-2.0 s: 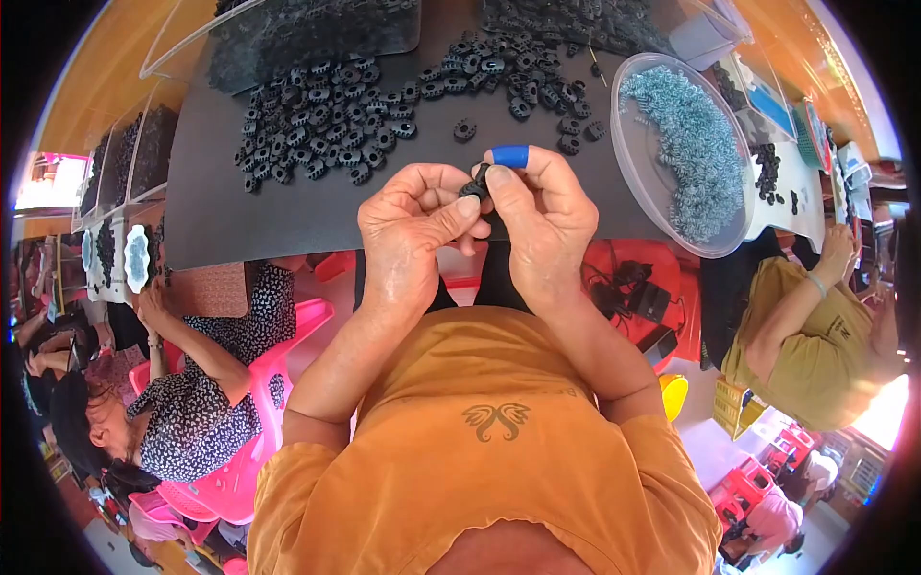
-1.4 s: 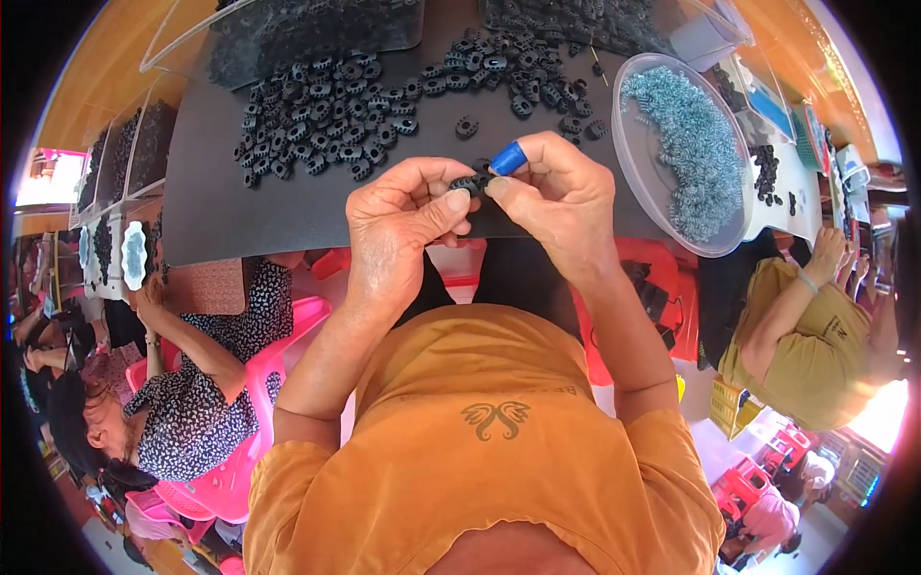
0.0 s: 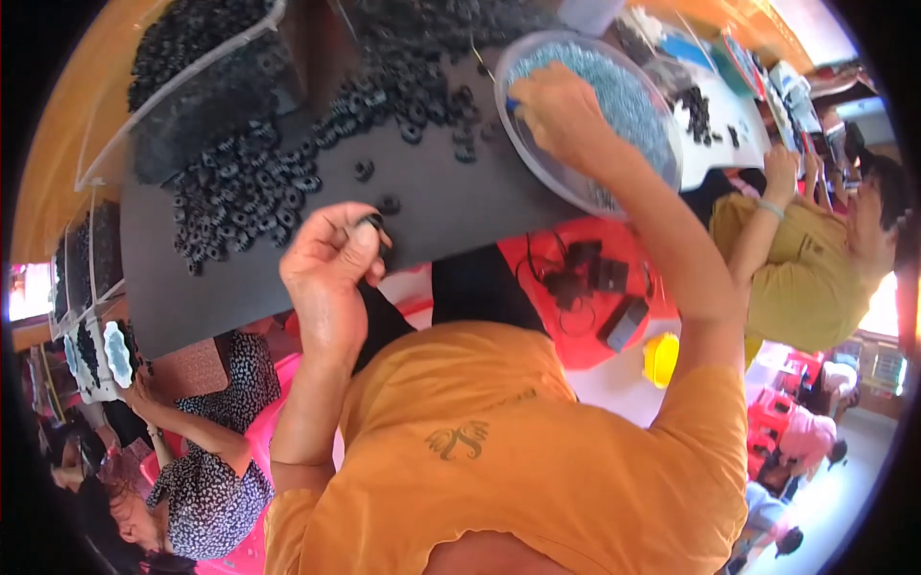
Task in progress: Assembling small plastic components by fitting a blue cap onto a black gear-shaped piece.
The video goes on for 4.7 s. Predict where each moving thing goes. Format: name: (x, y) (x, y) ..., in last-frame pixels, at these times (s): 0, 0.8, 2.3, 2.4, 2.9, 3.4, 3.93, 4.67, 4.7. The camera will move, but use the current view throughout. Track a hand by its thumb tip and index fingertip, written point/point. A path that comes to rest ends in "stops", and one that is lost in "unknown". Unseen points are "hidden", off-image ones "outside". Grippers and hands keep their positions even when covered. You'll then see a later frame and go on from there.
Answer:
black ribbed oval plastic piece: (370, 221) (368, 225) (384, 225) (388, 225) (393, 233) (388, 239) (378, 239) (344, 214) (344, 213)
small light-blue spring: hidden hidden hidden (471, 155) (403, 225) (398, 230) hidden hidden hidden
left hand: (371, 222)/(369, 213) (367, 226)/(368, 215) (385, 231)/(385, 215) (392, 229)/(389, 216) (397, 235)/(395, 221) (392, 242)/(388, 226) (384, 243)/(380, 226) (350, 221)/(348, 206) (347, 220)/(344, 203)
right hand: (530, 105)/(519, 101) (518, 105)/(522, 96) (538, 128)/(541, 111) (493, 161)/(494, 141) (421, 222)/(426, 207) (402, 220)/(399, 215) (398, 218)/(404, 207) (386, 232)/(394, 226) (384, 239)/(391, 229)

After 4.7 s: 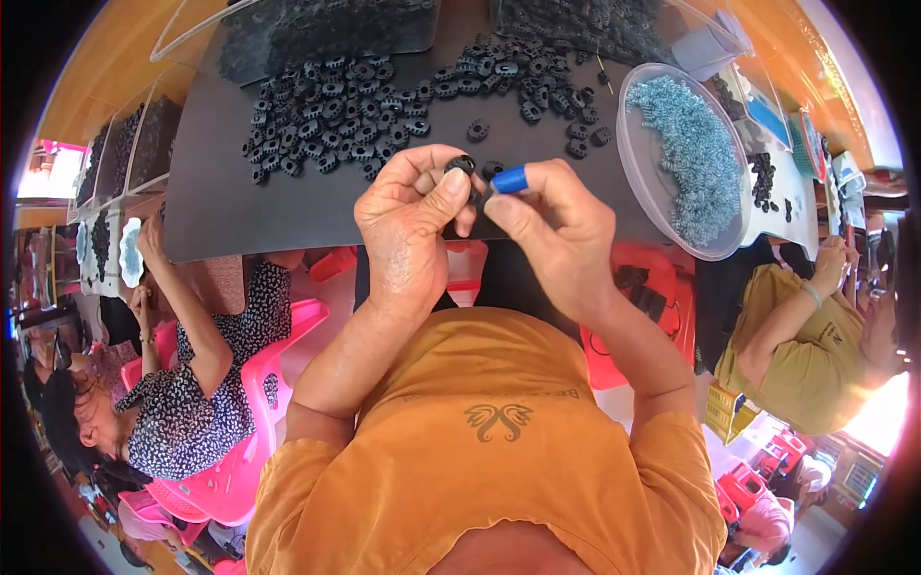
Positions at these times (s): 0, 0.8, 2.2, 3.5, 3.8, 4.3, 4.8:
black ribbed oval plastic piece: (459, 165) (460, 162) (474, 209) hidden hidden hidden hidden
left hand: (462, 173)/(461, 157) (462, 169)/(449, 148) (483, 217)/(487, 209) (434, 199)/(452, 174) (440, 208)/(451, 187) outside (465, 142)/(487, 118)
right hand: (492, 203)/(501, 196) (475, 198)/(491, 185) (500, 210)/(516, 207) (523, 170)/(523, 160) (502, 172)/(511, 155) (485, 181)/(497, 170) (491, 182)/(506, 167)

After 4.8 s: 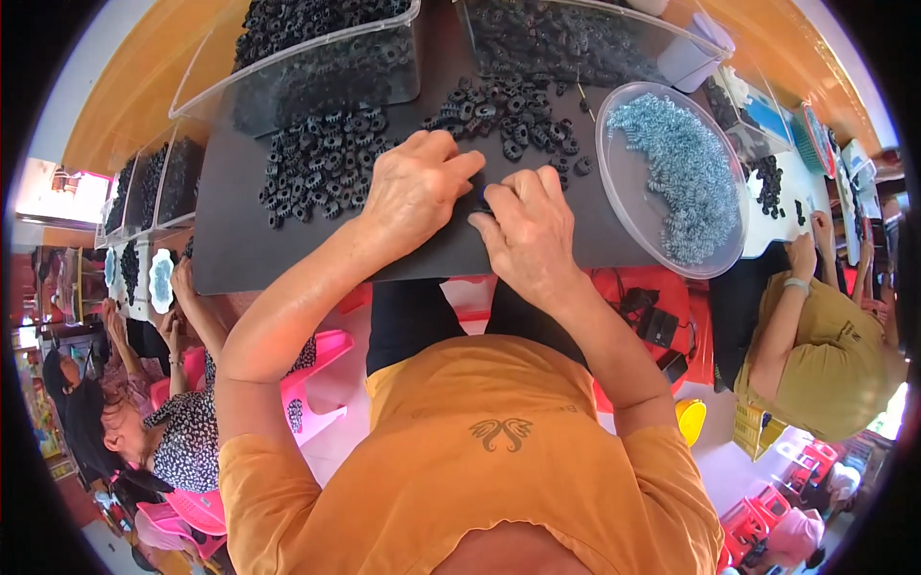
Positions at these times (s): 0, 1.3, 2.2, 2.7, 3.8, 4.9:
black ribbed oval plastic piece: hidden (485, 203) (480, 227) (480, 223) (496, 236) hidden
left hand: (456, 185)/(473, 161) (484, 215)/(484, 202) (484, 235)/(482, 224) (484, 233)/(484, 220) (501, 243)/(502, 231) (489, 243)/(489, 230)
right hand: (481, 221)/(493, 206) (525, 211)/(538, 208) (638, 151)/(629, 146) (636, 158)/(644, 151) unknown

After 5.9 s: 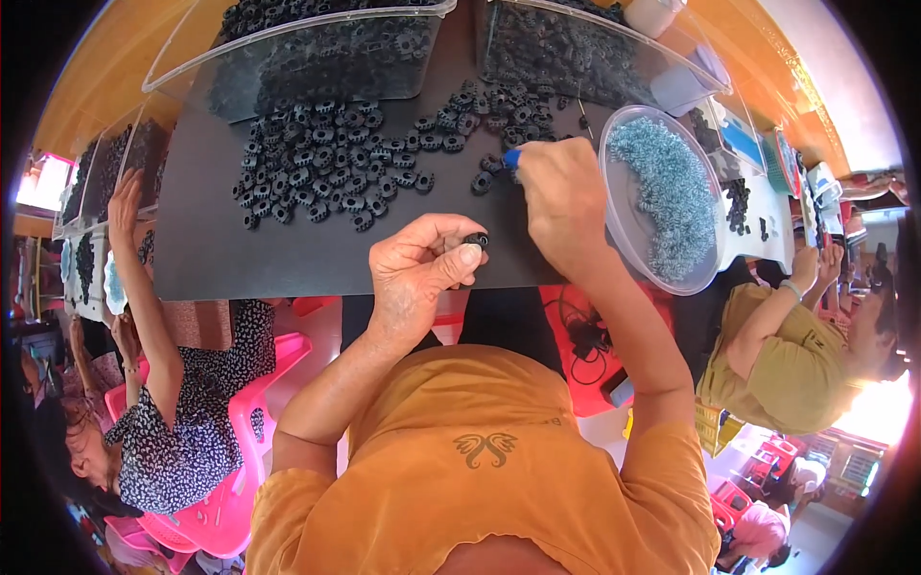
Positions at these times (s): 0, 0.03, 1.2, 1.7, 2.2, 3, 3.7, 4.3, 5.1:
black ribbed oval plastic piece: (475, 240) (475, 241) hidden (477, 241) (477, 236) (480, 247) (480, 259) (480, 251) hidden
black ribbed oval plastic piece: hidden hidden hidden hidden (503, 178) (496, 235) (492, 260) hidden hidden
right hand: (526, 181)/(517, 162) (530, 177)/(521, 159) (502, 181)/(502, 170) (492, 178)/(495, 169) (516, 190)/(524, 179) (507, 240)/(505, 232) (506, 258)/(510, 248) (509, 254)/(518, 250) (509, 237)/(517, 228)

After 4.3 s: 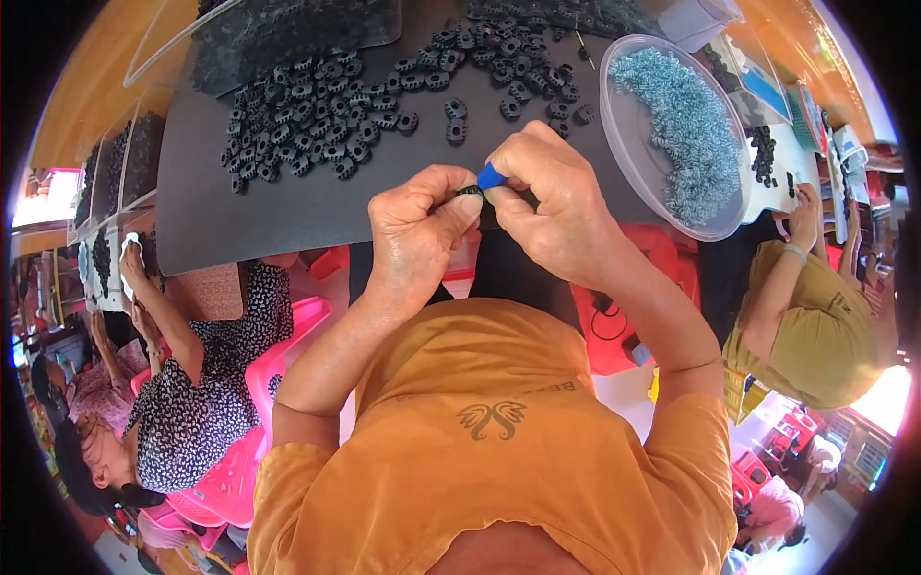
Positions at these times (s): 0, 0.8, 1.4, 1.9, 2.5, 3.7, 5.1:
black ribbed oval plastic piece: (456, 131) (456, 131) (456, 131) (456, 131) hidden hidden (499, 182)
left hand: (475, 197)/(480, 191) (421, 203)/(420, 196) (430, 210)/(425, 198) (475, 6)/outside (440, 147)/(453, 133) (437, 177)/(461, 139) (504, 196)/(498, 178)
right hand: (501, 191)/(509, 185) (504, 175)/(510, 164) (498, 171)/(507, 162) (496, 173)/(506, 166) (502, 172)/(507, 163) (647, 134)/(650, 130) (655, 123)/(660, 133)

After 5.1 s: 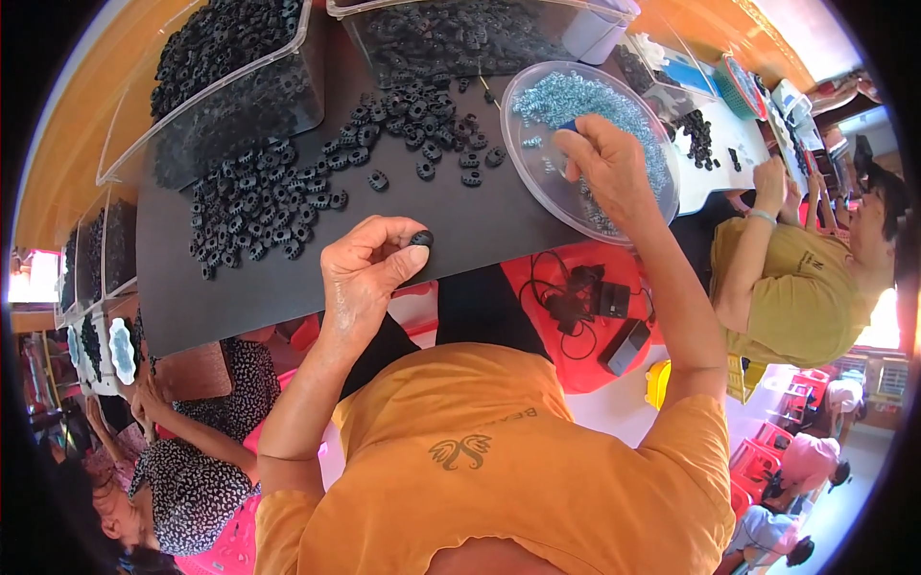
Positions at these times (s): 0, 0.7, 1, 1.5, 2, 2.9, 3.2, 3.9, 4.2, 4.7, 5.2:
black ribbed oval plastic piece: (420, 239) (422, 243) (421, 243) (421, 244) (417, 244) (418, 246) (415, 239) (399, 235) (394, 234) stops
small light-blue spring: hidden hidden hidden hidden hidden (538, 158) (519, 171) (439, 224) (419, 231) (409, 237) hidden
left hand: (428, 250)/(422, 234) (427, 253)/(423, 239) (426, 254)/(422, 239) (426, 256)/(422, 241) (423, 255)/(417, 242) (424, 259)/(418, 242) (419, 251)/(413, 234) (398, 230)/(399, 214) (387, 232)/(384, 217) (392, 240)/(387, 226) (393, 245)/(389, 226)
right hand: (565, 145)/(573, 152) (553, 167)/(555, 158) (566, 153)/(561, 144) (563, 156)/(565, 152) (566, 150)/(573, 158) (552, 164)/(562, 158) (537, 176)/(535, 161) (458, 225)/(460, 208) (440, 231)/(444, 215) (428, 236)/(431, 228) (407, 232)/(418, 235)

